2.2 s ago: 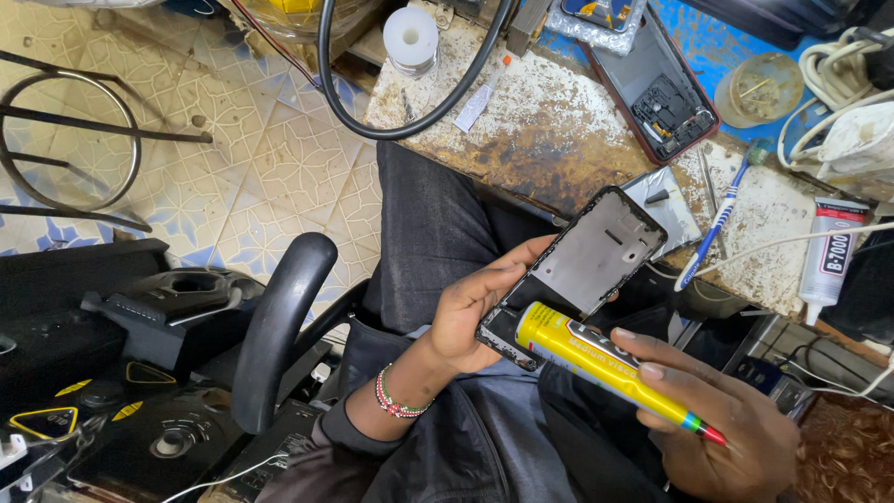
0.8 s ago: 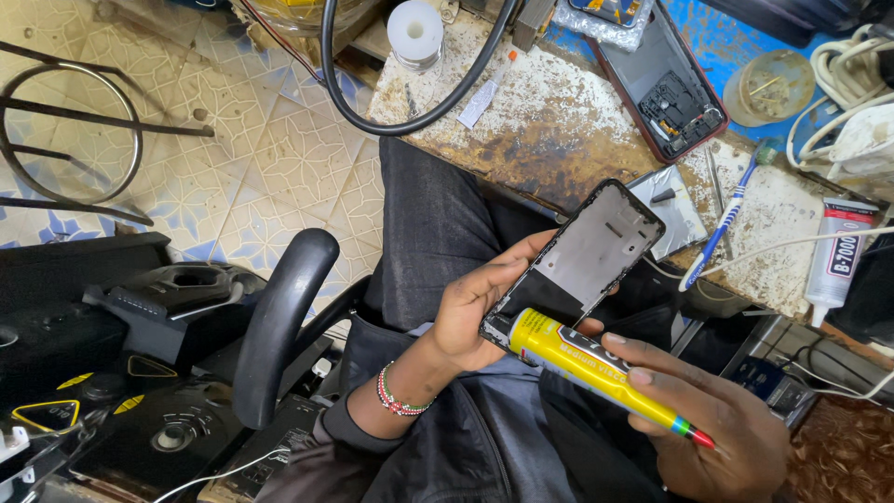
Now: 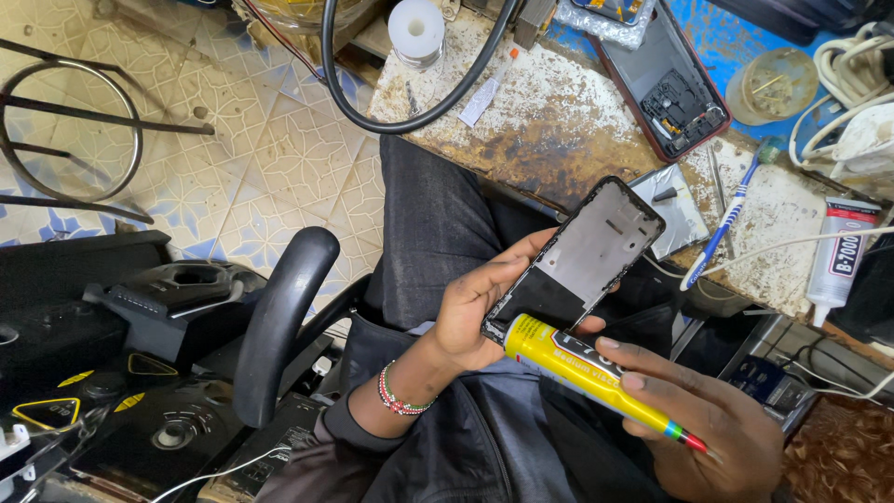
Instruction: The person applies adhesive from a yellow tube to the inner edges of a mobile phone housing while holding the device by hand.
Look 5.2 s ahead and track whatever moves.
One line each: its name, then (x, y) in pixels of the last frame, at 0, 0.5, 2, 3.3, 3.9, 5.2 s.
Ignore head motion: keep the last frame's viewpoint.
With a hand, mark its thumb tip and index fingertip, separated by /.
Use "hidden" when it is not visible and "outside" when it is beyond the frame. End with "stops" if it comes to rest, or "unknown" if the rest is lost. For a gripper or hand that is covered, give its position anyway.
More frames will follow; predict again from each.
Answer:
yellow adhesive tube: (601, 380) (597, 380) (598, 387) (605, 391) (606, 392) (706, 352)
right hand: (625, 420)/(629, 383) (625, 409)/(621, 381) (623, 420)/(624, 388) (657, 424)/(629, 394) (654, 426)/(631, 395) (735, 399)/(745, 346)

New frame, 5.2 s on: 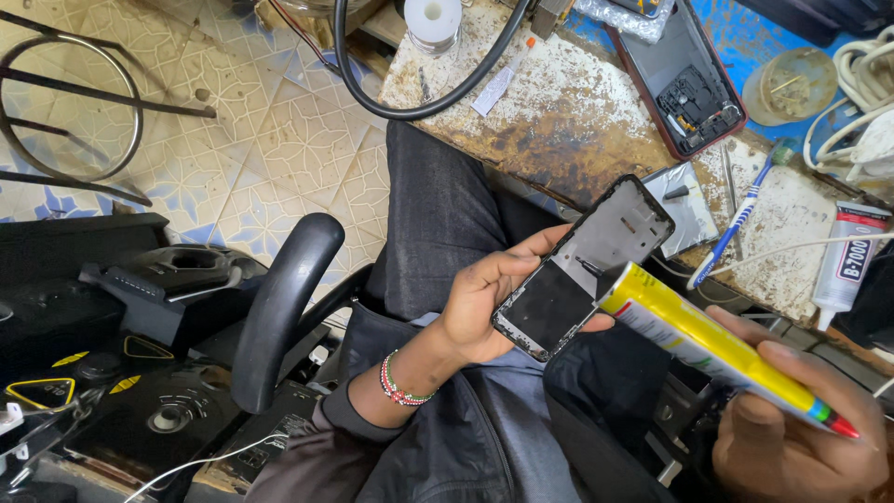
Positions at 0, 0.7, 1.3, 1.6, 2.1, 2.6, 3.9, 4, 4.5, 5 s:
yellow adhesive tube: (719, 351) (637, 367) (662, 349) (642, 369) (633, 371) (648, 379) (652, 364) (648, 364) (653, 363) (640, 371)
right hand: (748, 398)/(758, 347) (674, 403)/(670, 356) (700, 386)/(694, 342) (682, 405)/(673, 358) (674, 406)/(663, 364) (687, 410)/(681, 368) (688, 400)/(682, 352) (685, 403)/(680, 353) (688, 399)/(682, 354) (676, 400)/(670, 362)

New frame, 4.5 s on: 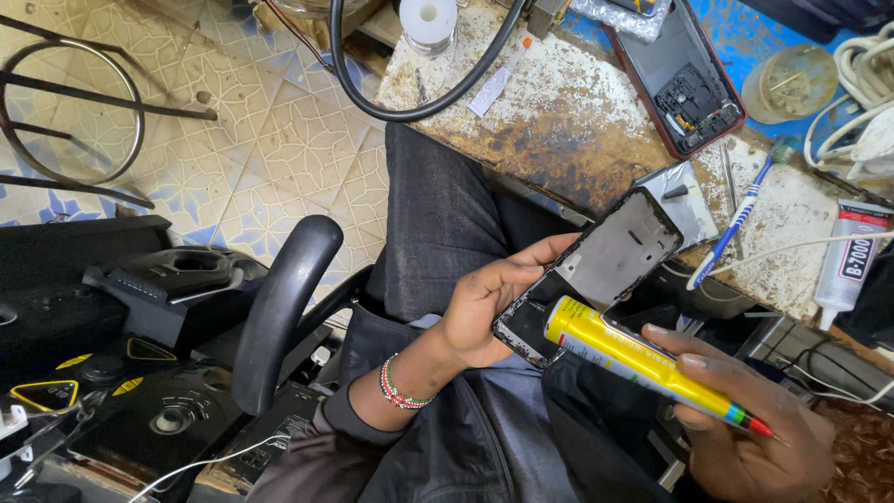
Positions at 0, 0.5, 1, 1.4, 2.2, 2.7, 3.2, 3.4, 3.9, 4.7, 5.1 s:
black and silver phone housing: (588, 277) (589, 277) (586, 274) (573, 264) (550, 189) (571, 120) stops
yellow adhesive tube: (651, 365) (638, 373) (626, 376) (738, 330) (698, 310) (710, 324) (669, 308) (655, 310) (551, 273) (587, 314) (594, 323)
small black tube cap: (676, 191) (676, 191) (676, 191) (676, 191) (676, 191) (676, 191) (676, 191) (676, 191) (676, 191) (684, 274) (671, 298)
left hand: (539, 273)/(594, 243) (540, 272)/(594, 244) (538, 271)/(586, 243) (520, 259)/(578, 225) (513, 176)/(557, 167) (548, 120)/(545, 102) (611, 207)/(582, 131) (687, 385)/(689, 235) (621, 292)/(620, 264) (647, 333)/(622, 310) (648, 337)/(673, 283)
right hand: (686, 401)/(680, 355) (674, 402)/(668, 363) (669, 412)/(662, 366) (774, 335)/(737, 346) (641, 298)/(667, 286) (638, 306)/(668, 303) (616, 288)/(643, 277) (595, 302)/(640, 277) (684, 242)/(704, 189) (722, 287)/(709, 264) (707, 315)/(697, 289)

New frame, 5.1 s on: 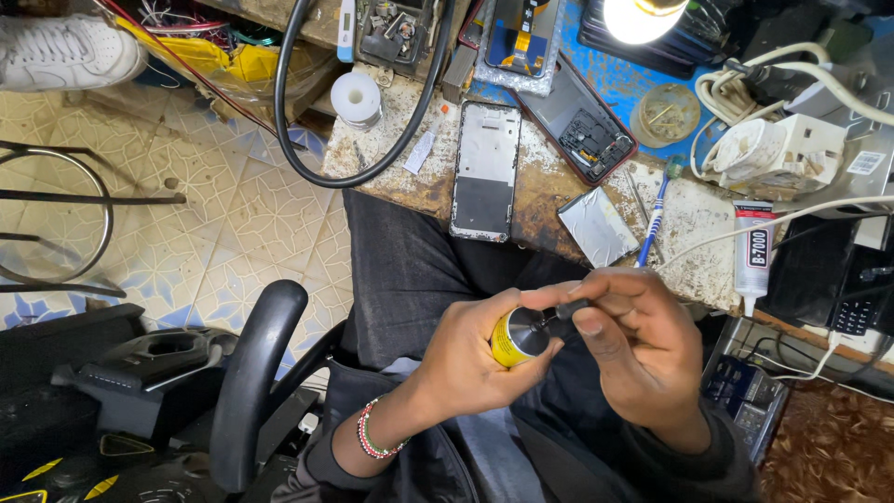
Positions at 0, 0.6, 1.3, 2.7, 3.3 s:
yellow adhesive tube: (514, 341) (514, 342) (514, 340) (767, 364) (693, 252)
small black tube cap: (571, 309) (571, 316) (560, 326) (857, 423) (708, 316)
left hand: (557, 346)/(568, 296) (555, 346)/(559, 311) (540, 347)/(530, 332) (565, 359)/(566, 297) (425, 228)/(448, 231)
right hand: (586, 318)/(581, 298) (588, 321)/(581, 300) (577, 328)/(559, 309) (872, 424)/(852, 426) (727, 325)/(697, 338)

